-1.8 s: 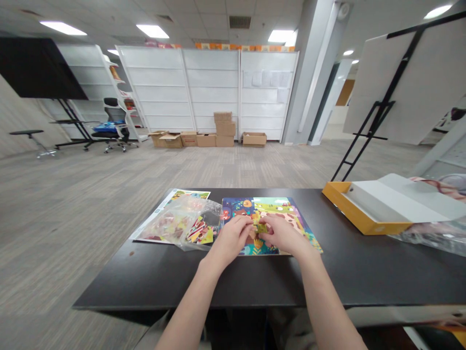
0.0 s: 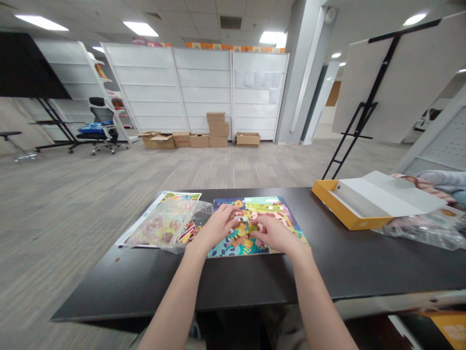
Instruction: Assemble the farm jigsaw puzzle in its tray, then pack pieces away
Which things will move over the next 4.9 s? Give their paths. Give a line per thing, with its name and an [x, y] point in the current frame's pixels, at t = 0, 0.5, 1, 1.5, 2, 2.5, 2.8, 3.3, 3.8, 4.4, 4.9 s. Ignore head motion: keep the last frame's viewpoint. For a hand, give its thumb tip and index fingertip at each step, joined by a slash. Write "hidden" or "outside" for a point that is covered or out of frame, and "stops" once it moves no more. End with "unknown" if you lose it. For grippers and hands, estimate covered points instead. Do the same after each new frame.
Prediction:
left hand: [236, 219]/[240, 213] [236, 244]/[234, 231] [248, 237]/[249, 225] [254, 233]/[253, 225] [255, 232]/[257, 222] [254, 238]/[258, 223] [236, 230]/[236, 215] [262, 247]/[262, 234] [274, 246]/[273, 240] [275, 248]/[279, 240] [273, 250]/[278, 237]
right hand: [254, 234]/[251, 226] [263, 231]/[259, 228] [266, 230]/[263, 226] [267, 228]/[265, 229] [264, 230]/[261, 229] [259, 233]/[261, 234] [263, 222]/[263, 221] [278, 224]/[277, 225] [282, 231]/[283, 235] [292, 240]/[292, 234] [289, 237]/[292, 239]

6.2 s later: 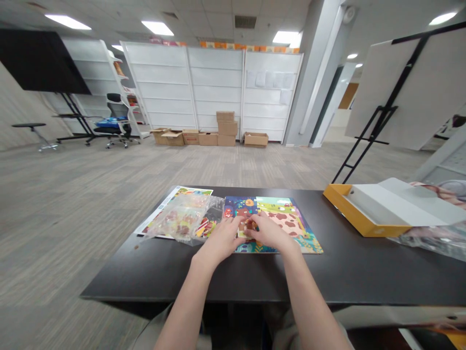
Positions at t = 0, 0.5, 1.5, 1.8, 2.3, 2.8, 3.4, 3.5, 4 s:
farm jigsaw puzzle section with cow and meadow: [279, 215] [279, 215] [279, 215] [279, 215] [280, 215] [265, 220] [254, 225] stops
clear plastic bag of puzzle pieces: [185, 218] [185, 218] [172, 220] [182, 220] stops
left hand: [243, 238]/[247, 222] [240, 236]/[248, 220] [197, 217]/[201, 203] [231, 210]/[232, 202] [280, 237]/[283, 229] [267, 245]/[263, 236] [257, 254]/[253, 243] [256, 252]/[255, 242] [257, 250]/[256, 240]
right hand: [248, 231]/[249, 226] [248, 228]/[250, 224] [196, 223]/[191, 219] [267, 212]/[266, 211] [302, 224]/[303, 224] [286, 226]/[288, 231] [275, 230]/[275, 231] [273, 235]/[272, 231] [275, 246]/[277, 237]

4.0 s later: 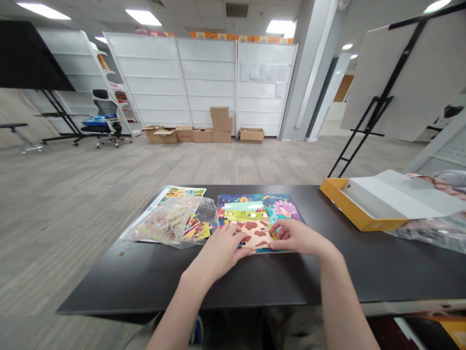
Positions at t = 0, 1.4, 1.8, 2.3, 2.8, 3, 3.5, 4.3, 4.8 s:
farm jigsaw puzzle section with cow and meadow: [248, 225] [244, 216] [244, 216] [244, 216] [245, 218] [244, 219] [242, 213] stops
pink and brown cow puzzle pieces: [256, 244] [252, 248] [255, 236] [289, 232] [283, 229] [280, 228] [273, 226] [250, 229] [245, 231]
left hand: [252, 251]/[251, 241] [252, 262]/[250, 248] [258, 246]/[259, 231] [242, 238]/[239, 228] [235, 236]/[234, 228] stops
right hand: [270, 246]/[272, 236] [292, 226]/[291, 225] [261, 236]/[260, 235] [294, 227]/[295, 226] [258, 232]/[268, 224] [260, 232]/[268, 225] [273, 223]/[276, 216] [262, 228]/[264, 223] [251, 234]/[254, 227]

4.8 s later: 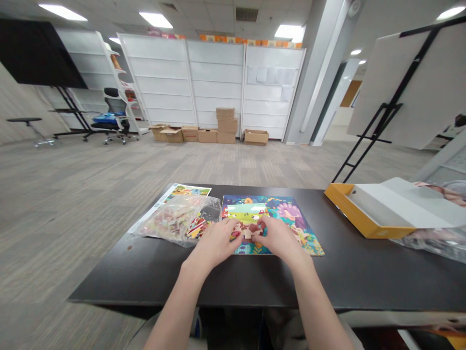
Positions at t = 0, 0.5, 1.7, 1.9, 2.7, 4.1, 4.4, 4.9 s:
farm jigsaw puzzle section with cow and meadow: [247, 213] [247, 213] [247, 213] [247, 213] [247, 213] [248, 224] stops
pink and brown cow puzzle pieces: [249, 231] [246, 234] [249, 233] [251, 234] [288, 227] hidden hidden hidden
right hand: [255, 235]/[258, 228] [253, 236]/[261, 233] [258, 234]/[256, 229] [261, 230]/[261, 229] [283, 217]/[284, 217] [252, 236]/[259, 226] [249, 238]/[251, 230] [252, 236]/[251, 225]

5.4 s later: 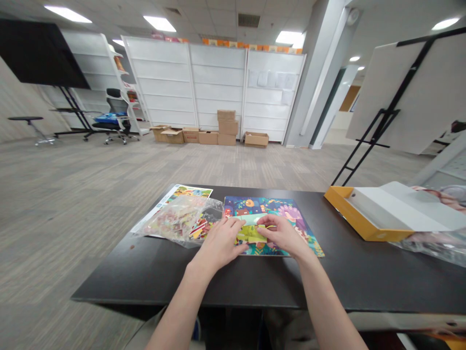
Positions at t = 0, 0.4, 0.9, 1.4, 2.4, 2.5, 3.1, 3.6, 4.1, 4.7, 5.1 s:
farm jigsaw puzzle section with cow and meadow: [250, 226] [252, 226] [253, 221] [253, 221] [254, 220] [252, 222] [250, 229] [249, 231] [247, 229] [244, 228] [240, 227]
left hand: [244, 244]/[247, 225] [245, 241]/[247, 228] [243, 232]/[244, 218] [260, 239]/[259, 218] [241, 234]/[239, 224] [240, 236]/[238, 226] [246, 236]/[247, 224] [241, 242]/[242, 230] [237, 237]/[243, 222] [237, 235]/[238, 220] [232, 233]/[234, 223]
right hand: [257, 230]/[258, 226] [258, 229]/[259, 224] [259, 223]/[262, 220] [260, 223]/[263, 219] [267, 226]/[265, 225] [261, 229]/[260, 227] [259, 241]/[260, 236] [259, 242]/[261, 237] [256, 242]/[258, 235] stops

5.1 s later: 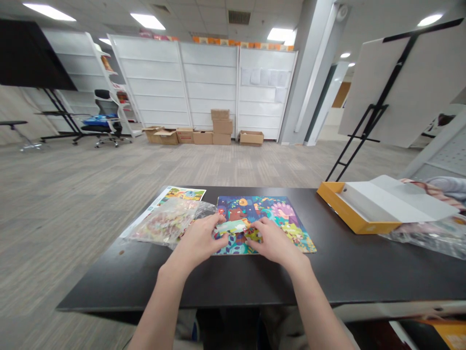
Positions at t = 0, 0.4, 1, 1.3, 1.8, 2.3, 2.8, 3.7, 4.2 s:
farm jigsaw puzzle section with cow and meadow: [232, 227] [231, 222] [244, 229] [241, 230] [244, 236] [242, 238] [243, 235] [241, 234] [237, 227]
left hand: [224, 234]/[226, 223] [224, 227]/[226, 213] [240, 235]/[238, 225] [236, 236]/[235, 225] [246, 250]/[248, 224] [241, 246]/[244, 231] [239, 245]/[248, 227] [239, 248]/[246, 228] [189, 226]/[188, 211]
right hand: [249, 241]/[249, 231] [242, 241]/[240, 221] [253, 240]/[258, 231] [259, 235]/[263, 227] [248, 237]/[250, 233] [247, 237]/[250, 232] [248, 236]/[246, 228] [246, 230]/[243, 225] [239, 222]/[246, 217]

